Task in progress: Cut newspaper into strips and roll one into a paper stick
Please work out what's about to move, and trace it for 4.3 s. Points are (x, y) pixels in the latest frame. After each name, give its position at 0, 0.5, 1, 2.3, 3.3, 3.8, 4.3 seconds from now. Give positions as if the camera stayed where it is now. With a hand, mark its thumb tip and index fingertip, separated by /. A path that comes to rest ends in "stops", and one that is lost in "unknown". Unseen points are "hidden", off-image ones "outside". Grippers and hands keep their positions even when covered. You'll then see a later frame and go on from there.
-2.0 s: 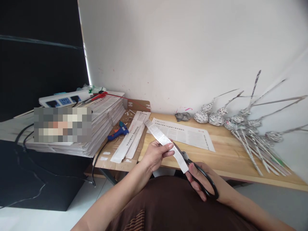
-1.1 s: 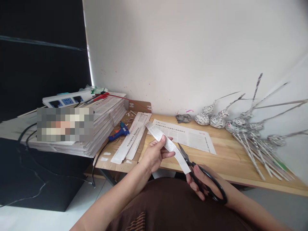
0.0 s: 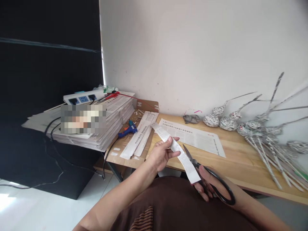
black scissors: (207, 175) (208, 176) (210, 174) (209, 173) (206, 172) (205, 173) (206, 168)
long newspaper strip: (175, 147) (178, 148) (182, 151) (181, 151) (182, 150) (186, 157) (190, 160)
left hand: (171, 138)/(178, 139) (174, 139)/(179, 140) (181, 144)/(182, 145) (175, 140)/(180, 140) (180, 143)/(183, 144) (175, 137)/(181, 139) (177, 141)/(181, 140)
right hand: (198, 166)/(194, 185) (198, 167)/(194, 186) (202, 164)/(202, 190) (203, 162)/(196, 187) (197, 160)/(196, 184) (199, 161)/(197, 183) (200, 158)/(198, 180)

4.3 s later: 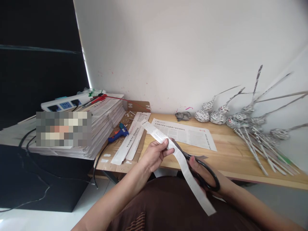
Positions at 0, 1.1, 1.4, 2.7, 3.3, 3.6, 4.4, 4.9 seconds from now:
long newspaper strip: (181, 159) (178, 160) (181, 161) (179, 163) (181, 171) (175, 174) (165, 177) (162, 178)
right hand: (190, 157)/(189, 179) (188, 157)/(185, 179) (189, 156)/(184, 176) (190, 158)/(190, 177) (190, 153)/(185, 174) (191, 155)/(188, 179) (188, 156)/(184, 179) (188, 156)/(184, 178)

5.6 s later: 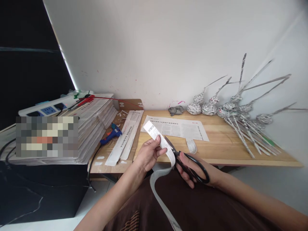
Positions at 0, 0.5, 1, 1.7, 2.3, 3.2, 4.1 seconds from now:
long newspaper strip: (154, 178) (149, 178) (147, 180) (146, 181) (144, 183) stops
left hand: (161, 137)/(163, 138) (164, 138)/(164, 139) (164, 139)/(165, 140) (159, 137)/(163, 137) (162, 138)/(163, 138) (167, 143)/(167, 144) (167, 145)/(166, 144)

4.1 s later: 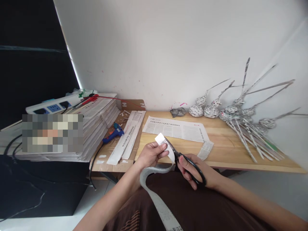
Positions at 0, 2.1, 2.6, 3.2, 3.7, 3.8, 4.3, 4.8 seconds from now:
black scissors: (186, 164) (211, 144) (211, 144) (212, 145) (211, 144) (212, 144) (224, 138) (225, 139)
long newspaper strip: (144, 185) (129, 144) (133, 137) (133, 134) stops
left hand: (169, 146)/(168, 145) (137, 115)/(136, 111) (139, 111)/(137, 109) (127, 148)/(119, 138) (129, 148)/(128, 138) (128, 148)/(129, 139) (157, 141)/(160, 137) (167, 141)/(169, 133)
right hand: (177, 155)/(183, 172) (203, 142)/(208, 151) (202, 142)/(210, 152) (203, 143)/(210, 153) (203, 142)/(210, 151) (204, 142)/(212, 150) (222, 139)/(229, 144) (207, 142)/(202, 139)

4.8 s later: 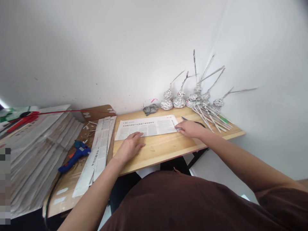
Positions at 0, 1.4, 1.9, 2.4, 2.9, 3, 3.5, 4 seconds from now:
wide newspaper sheet: (147, 127) (149, 146) stops
left hand: (142, 143)/(143, 133) (127, 168)/(134, 161) (133, 166)/(140, 158) (133, 166)/(136, 158) (133, 166)/(134, 154) (133, 166)/(134, 154) (133, 166)/(133, 153) (130, 169)/(140, 157)
right hand: (179, 131)/(175, 130) (173, 149)/(166, 149) (165, 154)/(159, 153) (169, 154)/(163, 149) (169, 154)/(161, 150) (169, 154)/(161, 150) (168, 154)/(161, 150) (168, 154)/(162, 153)

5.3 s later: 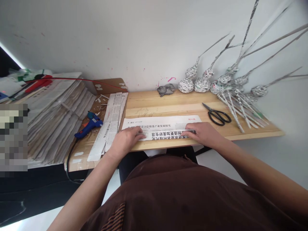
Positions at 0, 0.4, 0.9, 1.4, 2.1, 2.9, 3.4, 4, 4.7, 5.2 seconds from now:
left hand: (144, 135)/(140, 134) (141, 135)/(134, 131) (138, 133)/(130, 130) (138, 134)/(129, 131) (138, 132)/(129, 130) (136, 132)/(129, 129) (138, 138)/(134, 134) (150, 159)/(148, 134) (148, 157)/(147, 133) (145, 156)/(138, 132)
right hand: (182, 132)/(188, 134) (183, 133)/(190, 134) (184, 133)/(192, 135) (186, 132)/(194, 135) (186, 131)/(195, 134) (186, 132)/(196, 134) stops

